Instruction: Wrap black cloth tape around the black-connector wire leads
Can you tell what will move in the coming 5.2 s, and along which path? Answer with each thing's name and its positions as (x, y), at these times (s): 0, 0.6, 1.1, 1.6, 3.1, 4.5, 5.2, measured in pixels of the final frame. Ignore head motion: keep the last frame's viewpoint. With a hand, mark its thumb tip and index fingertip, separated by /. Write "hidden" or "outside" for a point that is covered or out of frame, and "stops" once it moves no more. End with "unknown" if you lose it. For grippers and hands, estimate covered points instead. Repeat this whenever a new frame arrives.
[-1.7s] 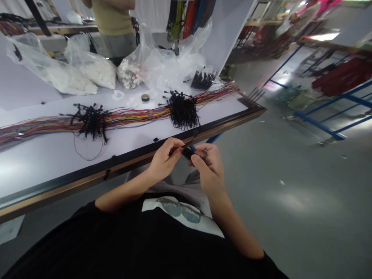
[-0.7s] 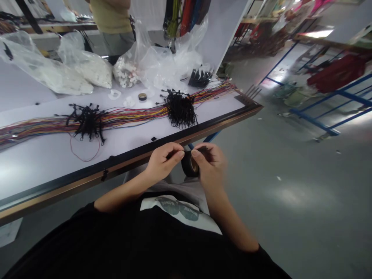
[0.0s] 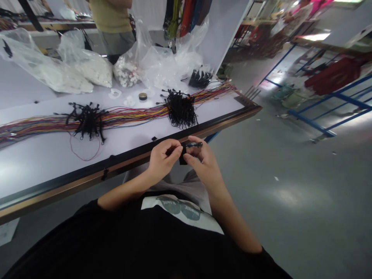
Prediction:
black cloth tape roll: (184, 156) (189, 145) (178, 154) (185, 144) (176, 171) (181, 156) (167, 148)
black-connector wire lead: (185, 147) (185, 154) (191, 154) (184, 152) (189, 151) (195, 151) (200, 148)
left hand: (179, 146)/(180, 152) (185, 153)/(179, 151) (183, 153)/(179, 154) (181, 154)/(179, 151) (182, 189)/(184, 159) (180, 153)/(182, 155) (182, 163)/(178, 151)
right hand: (184, 154)/(188, 137) (186, 153)/(180, 141) (191, 153)/(186, 151) (186, 151)/(185, 152) (188, 147)/(191, 151) (185, 150)/(187, 153) (190, 145)/(191, 149)

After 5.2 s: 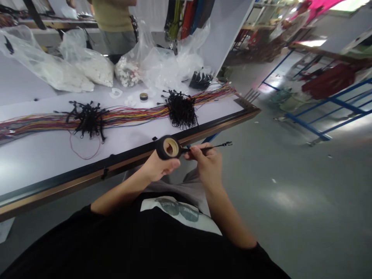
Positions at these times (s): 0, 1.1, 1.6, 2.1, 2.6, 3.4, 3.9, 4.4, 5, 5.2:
black cloth tape roll: (168, 148) (170, 144) (182, 154) (181, 143) (177, 145) (183, 162) (184, 160) (184, 156) (189, 158) (181, 155)
black-connector wire lead: (201, 149) (204, 158) (209, 162) (215, 162) (211, 161) (210, 147) (177, 144) (173, 146) (184, 151) (168, 152)
left hand: (183, 164)/(179, 152) (179, 149)/(179, 151) (182, 158)/(180, 157) (178, 157)/(179, 157) (180, 144)/(183, 150) (181, 154)/(181, 159) (178, 157)/(174, 162) (175, 164)/(173, 164) (172, 164)/(170, 169) (155, 155)/(155, 156)
right hand: (191, 146)/(192, 150) (185, 152)/(186, 157) (189, 153)/(191, 157) (187, 151)/(186, 155) (185, 151)/(186, 157) (188, 148)/(191, 155) (179, 160)/(177, 155) (176, 163)/(173, 160) (176, 155)/(176, 162) (179, 146)/(178, 153)

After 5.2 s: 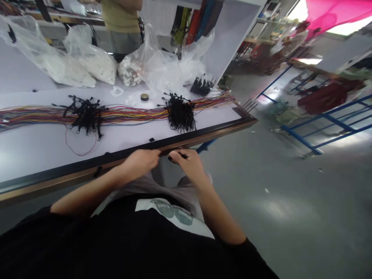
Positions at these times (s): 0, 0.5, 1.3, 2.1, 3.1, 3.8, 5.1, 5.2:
black cloth tape roll: (176, 157) (201, 133) (190, 134) (182, 147) (189, 155) (190, 157) (178, 138) (173, 140)
black-connector wire lead: (164, 153) (84, 115) hidden hidden hidden hidden hidden hidden
black-connector wire lead: hidden hidden (179, 124) (170, 142) (179, 148) (180, 148) (180, 149) (182, 150)
left hand: (150, 155)/(151, 157) (95, 121)/(87, 122) (176, 118)/(177, 124) (172, 143)/(175, 141) (180, 149)/(180, 150) (181, 148)/(181, 152) (177, 149)/(174, 144) (179, 147)/(175, 147)
right hand: (175, 148)/(174, 155) (199, 127)/(199, 128) (180, 129)/(178, 129) (180, 150)/(189, 128) (185, 149)/(179, 148) (184, 150)/(180, 153) stops

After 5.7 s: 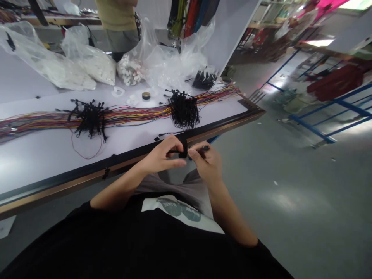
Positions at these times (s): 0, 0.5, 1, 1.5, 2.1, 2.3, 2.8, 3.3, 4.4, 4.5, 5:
black cloth tape roll: (183, 148) (173, 143) (182, 143) (170, 144) (179, 144) (172, 141) (182, 155) (177, 139) (179, 138) (173, 141) (182, 167)
black-connector wire lead: (189, 151) (187, 154) (189, 152) (192, 156) (196, 152) (195, 156) (198, 154) (202, 155) (203, 154) (204, 160) (212, 150)
left hand: (183, 166)/(181, 155) (184, 145)/(180, 147) (178, 154)/(176, 154) (184, 151)/(180, 153) (179, 153)/(178, 153) (182, 147)/(176, 145) (179, 166)/(177, 154) (181, 152)/(176, 141) (179, 152)/(175, 146) (182, 149)/(176, 144) (179, 169)/(180, 154)

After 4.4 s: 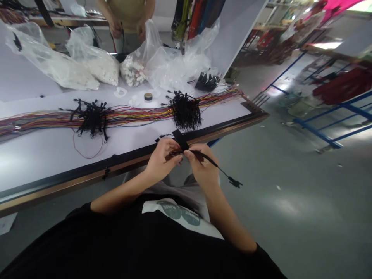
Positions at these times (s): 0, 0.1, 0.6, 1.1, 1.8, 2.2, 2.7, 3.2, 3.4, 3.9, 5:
black cloth tape roll: (180, 140) (175, 143) (183, 170) (186, 140) (183, 141) (182, 164) (191, 160) (190, 156) (189, 156) (186, 160) hidden
black-connector wire lead: (205, 157) (205, 163) (214, 154) (216, 153) (213, 149) (220, 150) (218, 160) (186, 141) (183, 141) (181, 142) (177, 153)
left hand: (181, 154)/(177, 148) (183, 151)/(177, 146) (180, 172)/(182, 156) (179, 152)/(180, 154) (187, 152)/(184, 150) (188, 179)/(185, 151) (184, 157)/(185, 157) (181, 153)/(178, 156) (182, 152)/(180, 154) (179, 155)/(176, 157) (177, 171)/(180, 160)
right hand: (184, 151)/(185, 155) (184, 151)/(186, 157) (189, 147)/(191, 155) (185, 148)/(190, 152) (187, 148)/(190, 155) (195, 144)/(198, 153) (190, 150)/(191, 157) (185, 154)/(182, 150) (185, 153)/(181, 150) (182, 156)/(178, 153) (200, 145)/(195, 134)

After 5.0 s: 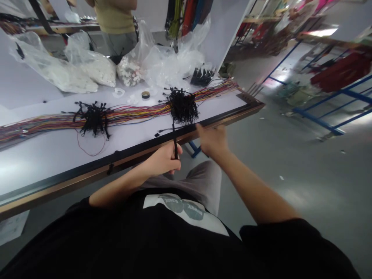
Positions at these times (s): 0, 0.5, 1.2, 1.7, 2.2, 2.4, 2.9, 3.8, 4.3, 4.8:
black cloth tape roll: hidden (179, 152) (163, 145) (167, 150) (172, 155) (187, 144) (186, 141) (186, 150) (188, 148) (189, 151)
black-connector wire lead: (176, 145) (170, 143) (155, 138) (96, 123) hidden hidden hidden hidden hidden hidden
black-connector wire lead: (169, 129) (169, 129) (169, 129) (171, 130) (165, 148) (173, 142) (173, 158) (174, 143) (177, 143) (178, 144)
left hand: (177, 162)/(179, 152) (171, 165)/(169, 170) (146, 161)/(136, 168) (103, 129)/(103, 128) (173, 132)/(176, 136) (173, 138)/(175, 143) (177, 155)/(176, 157) (176, 147)/(175, 148) (175, 142)/(179, 141) (179, 145)/(178, 147)
right hand: (197, 137)/(192, 128) (169, 152)/(166, 150) (150, 143)/(152, 149) (185, 126)/(183, 130) (165, 153)/(166, 156) (176, 145)/(175, 142) (185, 138)/(181, 140) (181, 151)/(175, 140) (184, 146)/(180, 152) (180, 145)/(178, 152)

